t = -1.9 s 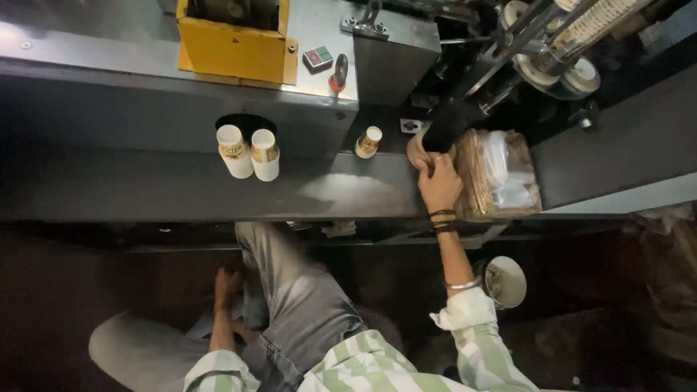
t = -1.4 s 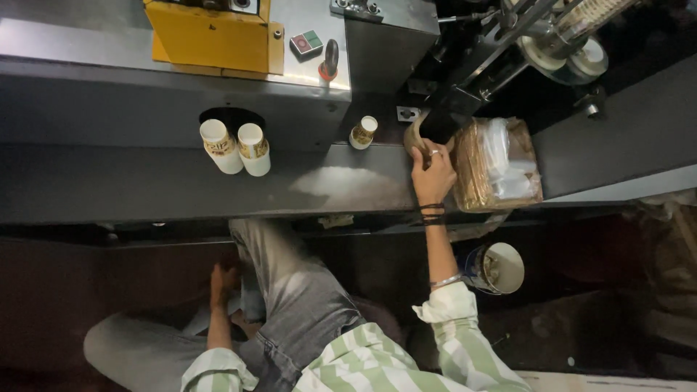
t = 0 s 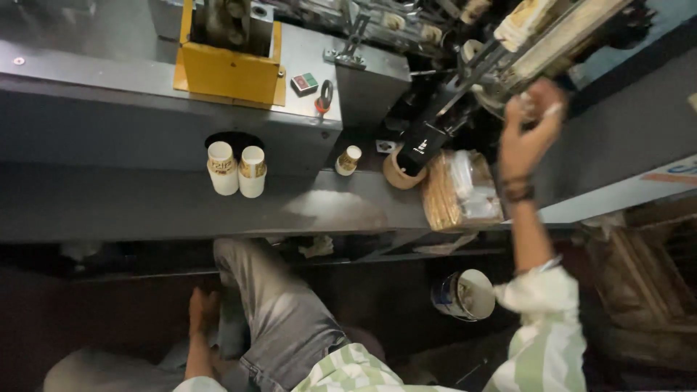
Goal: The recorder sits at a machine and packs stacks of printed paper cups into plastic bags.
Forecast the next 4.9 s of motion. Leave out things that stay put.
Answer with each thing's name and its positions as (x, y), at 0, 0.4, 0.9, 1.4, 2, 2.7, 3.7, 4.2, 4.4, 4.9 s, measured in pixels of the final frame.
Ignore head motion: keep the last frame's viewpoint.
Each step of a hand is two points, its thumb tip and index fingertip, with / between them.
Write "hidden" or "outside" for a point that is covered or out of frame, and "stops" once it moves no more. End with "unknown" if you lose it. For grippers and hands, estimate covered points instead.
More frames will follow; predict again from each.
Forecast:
tall stack of printed paper cups: (566, 35) outside (410, 162) (183, 385) (262, 288) (291, 155) (251, 141) (252, 140) (252, 137) (312, 161)
left hand: (218, 286)/(209, 285) (217, 284)/(212, 280) (195, 286)/(177, 279) (118, 367)/(116, 313) (216, 347)/(243, 336) (265, 326)/(274, 320) (260, 327)/(269, 322) stops
right hand: (515, 101)/(539, 91) (544, 12)/outside unknown

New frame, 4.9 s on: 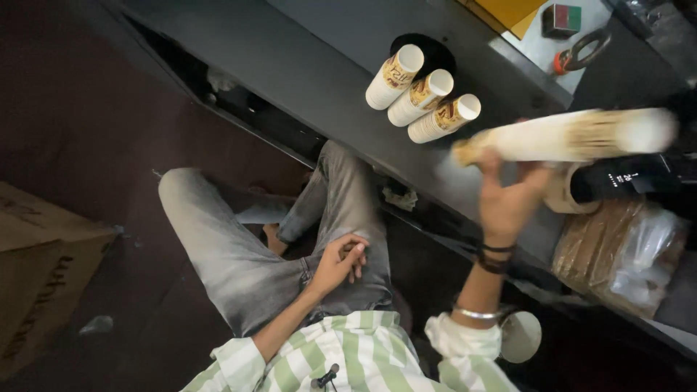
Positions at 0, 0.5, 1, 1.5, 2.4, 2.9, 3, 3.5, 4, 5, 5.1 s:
tall stack of printed paper cups: (561, 137) (483, 135) (512, 125) (573, 142) (534, 145) (529, 163) stops
clear plastic bag: hidden hidden hidden hidden hidden hidden hidden (679, 252) outside (291, 262) (290, 258)
left hand: (361, 246)/(367, 246) (362, 244)/(368, 246) (362, 244)/(368, 244) (363, 239)/(369, 239) (365, 241)/(371, 241) (371, 237)/(376, 238) (371, 237)/(376, 238) (371, 236)/(377, 237) (368, 234)/(374, 236) (269, 242)/(268, 227) (269, 237)/(275, 230)
right hand: (488, 150)/(537, 133) (458, 146)/(499, 128) (486, 138)/(537, 110) (547, 140)/(614, 132) (517, 148)/(553, 140) (625, 239)/(651, 238) (638, 257)/(670, 257) (653, 255)/(669, 262) (684, 255)/(684, 260) (307, 274)/(309, 268) (310, 272)/(312, 268)

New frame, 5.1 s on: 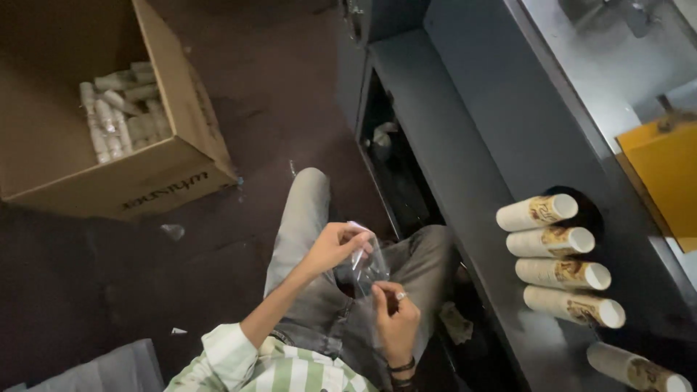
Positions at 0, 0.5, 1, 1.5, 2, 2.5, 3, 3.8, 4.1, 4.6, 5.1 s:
short stack of printed paper cups: (574, 307) (574, 307) (574, 307) (574, 307) (574, 307) (574, 307) (574, 307) (350, 323) (371, 337) (353, 325) (137, 111)
clear plastic bag: (368, 265) (363, 262) (391, 252) (384, 249) (375, 262) (383, 331) (509, 326) (381, 324) (385, 324) (346, 327) (136, 111)
left hand: (366, 237)/(371, 235) (367, 227)/(372, 215) (354, 214)/(355, 213) (362, 225)/(374, 239) (396, 269)/(401, 284) (385, 330)/(391, 325) (475, 296)/(478, 305) (415, 307)/(419, 310) (390, 310)/(395, 311) (384, 298)/(392, 302) (212, 194)/(235, 187)
right hand: (376, 288)/(379, 286) (365, 302)/(370, 300) (440, 291)/(424, 300) (437, 288)/(426, 290) (420, 284)/(413, 280) (392, 329)/(385, 325) (524, 312)/(520, 313) (412, 322)/(393, 315) (428, 296)/(413, 299) (402, 299)/(404, 286) (446, 299)/(448, 287)

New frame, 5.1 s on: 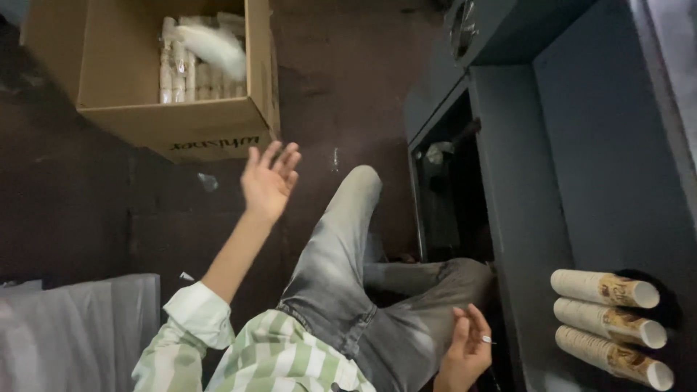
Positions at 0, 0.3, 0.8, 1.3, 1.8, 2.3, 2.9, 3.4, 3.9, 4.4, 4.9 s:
short stack of printed paper cups: (212, 49) hidden hidden hidden hidden hidden (156, 77) stops
clear plastic bag: (212, 49) hidden hidden hidden hidden hidden (156, 77) stops
clear plastic bag: hidden hidden hidden outside outside (403, 258) (380, 241) (427, 276) (400, 304) (404, 302) (454, 314)
left hand: (260, 150)/(283, 150) (382, 256)/(391, 266) (431, 301)/(430, 310) (433, 298)/(431, 308) (432, 301)/(431, 312) (405, 238)/(405, 247) (381, 183)/(390, 165) (399, 237)/(405, 233) (422, 304)/(419, 308) (415, 307)/(418, 294) (394, 255)/(400, 267)
right hand: (462, 314)/(467, 303) (469, 329)/(471, 322) outside outside outside (385, 274)/(392, 267) (383, 282)/(381, 281) (455, 290)/(453, 283) (437, 288)/(435, 287) (435, 289)/(433, 288) (481, 338)/(482, 343)

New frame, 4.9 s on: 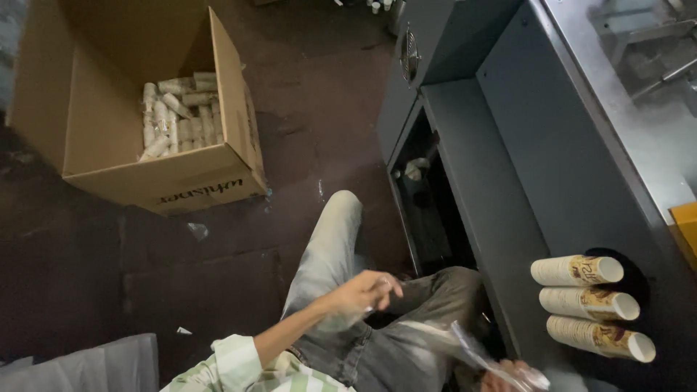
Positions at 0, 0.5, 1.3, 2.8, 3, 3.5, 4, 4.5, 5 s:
short stack of printed paper cups: (600, 339) (600, 339) (600, 339) (391, 364) (408, 361) (216, 79) (160, 98) stops
clear plastic bag: (463, 348) (405, 321) (391, 370) (402, 353) (410, 354) (216, 79) (160, 98) stops
clear plastic bag: (348, 310) hidden hidden (399, 302) (407, 296) (272, 234) (384, 346) (403, 349) (438, 283)
left hand: (394, 293)/(401, 304) (433, 326)/(440, 324) (380, 361)/(380, 358) (408, 337)/(413, 334) (425, 331)/(432, 330) (256, 194)/(279, 202) (413, 343)/(405, 346) (423, 311)/(432, 324) (415, 293)/(416, 304)
right hand: (497, 371)/(498, 376) (453, 325)/(449, 315) (384, 367)/(379, 372) (462, 319)/(445, 316) (445, 324)/(438, 314) (460, 327)/(454, 317) (430, 325)/(424, 328) (434, 315)/(427, 300) (445, 313)/(436, 309)

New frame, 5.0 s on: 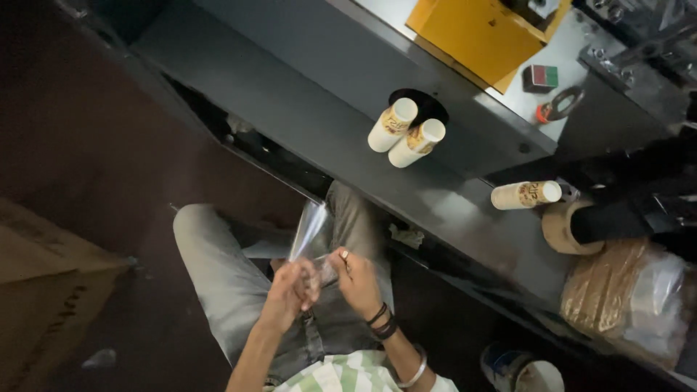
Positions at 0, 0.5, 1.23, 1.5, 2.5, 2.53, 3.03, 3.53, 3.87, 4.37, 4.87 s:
short stack of printed paper cups: (417, 143) (417, 143) (417, 151) (378, 202) (343, 312) (342, 315) outside hidden hidden hidden hidden
clear plastic bag: (311, 242) (309, 316) (426, 127) (377, 213) (334, 312) (332, 317) outside hidden hidden hidden hidden
left hand: (299, 266)/(309, 273) (321, 305)/(318, 303) (399, 152)/(405, 152) (358, 199)/(366, 198) (329, 284)/(333, 284) (329, 282)/(334, 281) (68, 318)/(87, 290) (369, 308)/(379, 311) (366, 266)/(379, 274) (373, 258)/(385, 264) (370, 254)/(381, 258)
right hand: (334, 259)/(328, 261) (322, 306)/(319, 310) (448, 141)/(443, 126) (393, 199)/(397, 180) (343, 259)/(334, 257) (337, 268)/(328, 266) (348, 255)/(346, 248) (372, 258)/(370, 249) (661, 241)/(664, 238) outside unknown

